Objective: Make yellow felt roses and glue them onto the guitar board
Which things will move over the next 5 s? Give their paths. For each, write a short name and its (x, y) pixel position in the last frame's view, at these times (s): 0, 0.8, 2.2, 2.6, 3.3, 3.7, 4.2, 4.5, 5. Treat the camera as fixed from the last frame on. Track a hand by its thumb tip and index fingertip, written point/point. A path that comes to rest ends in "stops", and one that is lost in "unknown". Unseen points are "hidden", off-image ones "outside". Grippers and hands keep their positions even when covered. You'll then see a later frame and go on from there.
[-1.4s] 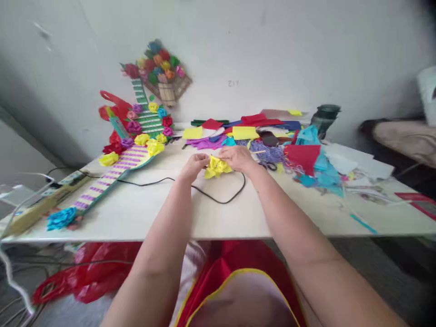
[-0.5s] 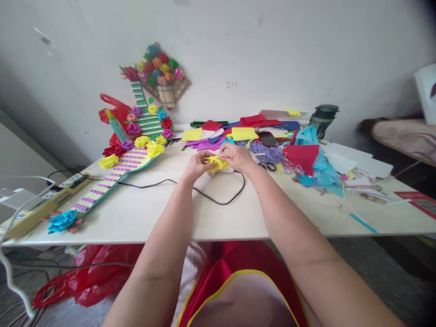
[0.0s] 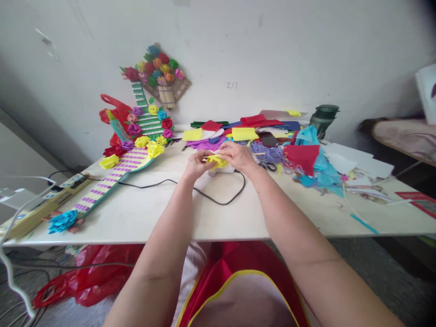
yellow felt rose: (217, 162) (213, 160) (218, 161) (217, 164) (214, 165) (214, 168) (215, 170) stops
thin wooden stick: (219, 154) (226, 150) (222, 143) (220, 147) (216, 149) (216, 150) (218, 155) stops
left hand: (217, 164)/(213, 157) (213, 161)/(206, 155) (214, 160)/(211, 148) (211, 156)/(210, 158) (209, 158)/(207, 160) (211, 159)/(208, 162) (213, 161)/(211, 164) stops
right hand: (221, 155)/(215, 155) (226, 153)/(224, 153) (224, 152)/(231, 157) (222, 155)/(228, 159) (218, 150)/(221, 157) (220, 152)/(220, 158) (219, 156)/(220, 162) (219, 155)/(217, 158) (218, 157)/(215, 156)

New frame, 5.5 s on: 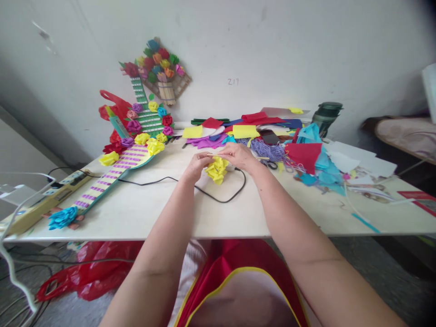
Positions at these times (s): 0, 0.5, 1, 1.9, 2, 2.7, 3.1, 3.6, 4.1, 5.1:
thin wooden stick: (218, 154) hidden hidden hidden hidden hidden hidden hidden hidden (251, 149)

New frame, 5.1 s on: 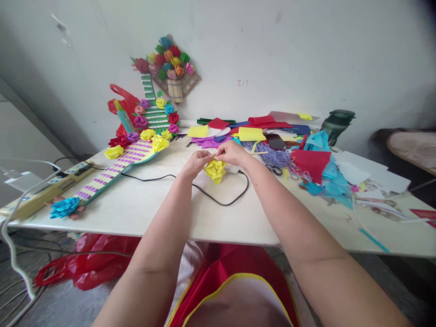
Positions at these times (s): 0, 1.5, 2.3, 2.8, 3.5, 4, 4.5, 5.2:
thin wooden stick: (256, 153) (255, 155) (258, 159) (259, 161) (261, 160) (260, 163) hidden hidden
left hand: (218, 158)/(211, 162) (217, 161)/(212, 164) (222, 166)/(214, 158) (219, 166)/(214, 153) (223, 167)/(218, 157) (222, 166)/(219, 158) (220, 163)/(220, 155) (226, 164)/(221, 155)
right hand: (217, 159)/(215, 159) (216, 159)/(216, 162) (219, 155)/(218, 159) (220, 155)/(218, 158) (222, 155)/(221, 156) (223, 156)/(221, 158) (225, 155)/(223, 155) (226, 157)/(223, 157)

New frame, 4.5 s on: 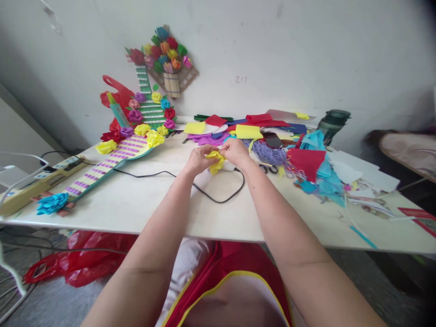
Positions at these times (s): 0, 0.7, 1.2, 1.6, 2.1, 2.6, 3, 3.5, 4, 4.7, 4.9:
left hand: (217, 160)/(217, 152) (222, 161)/(217, 152) (212, 148)/(211, 156) (214, 152)/(207, 160) (215, 153)/(208, 159) (215, 154)/(209, 159) (218, 160)/(215, 153) (219, 163)/(215, 156) (213, 160)/(211, 155) stops
right hand: (222, 152)/(220, 152) (223, 154)/(219, 154) (220, 154)/(217, 156) (218, 155)/(215, 157) (217, 156)/(215, 161) (217, 154)/(215, 159) (218, 153)/(215, 157) (219, 153)/(215, 155) (218, 152)/(214, 152) (218, 153)/(212, 152) (218, 152)/(213, 148)

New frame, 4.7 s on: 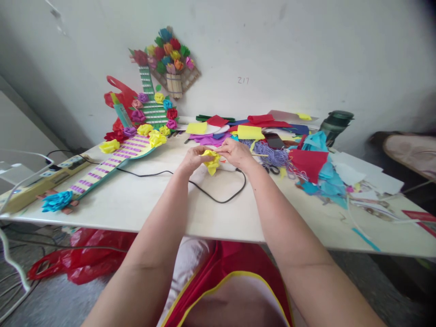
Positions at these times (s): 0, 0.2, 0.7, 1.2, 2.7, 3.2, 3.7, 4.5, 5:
yellow felt rose: (211, 162) (210, 161) (207, 159) (206, 149) (219, 157) stops
thin wooden stick: (255, 153) (255, 153) (219, 151) (229, 140) (232, 137) (224, 141) (221, 138) (228, 137) (226, 140)
left hand: (214, 159)/(213, 154) (213, 158)/(211, 153) (211, 155)/(207, 151) (204, 147)/(201, 146) (209, 147)/(209, 150) (211, 151)/(209, 153) (212, 151)/(209, 155) (210, 149)/(209, 154) (212, 146)/(210, 154)
right hand: (220, 153)/(214, 152) (220, 152)/(215, 149) (223, 150)/(219, 152) (223, 148)/(224, 152) (226, 149)/(227, 150) (224, 151)/(228, 155) (221, 140)/(221, 148) (224, 145)/(229, 151) (222, 152)/(226, 153)

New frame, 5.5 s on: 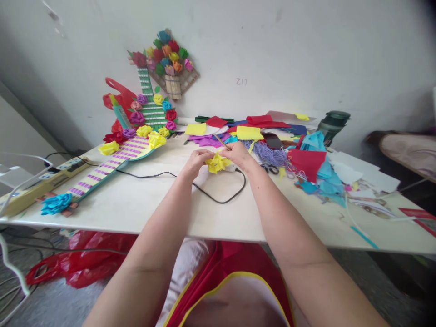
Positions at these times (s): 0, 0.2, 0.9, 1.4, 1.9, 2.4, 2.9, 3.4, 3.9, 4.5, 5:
thin wooden stick: (221, 142) (220, 142) (218, 142) (216, 140) (215, 145) (215, 148) (215, 149) (215, 151) hidden hidden hidden
right hand: (220, 154)/(226, 156) (218, 154)/(223, 157) (218, 154)/(222, 156) (217, 146)/(220, 154) (218, 148)/(220, 157) (216, 152)/(213, 152) (215, 153)/(212, 154) (215, 154)/(211, 154) stops

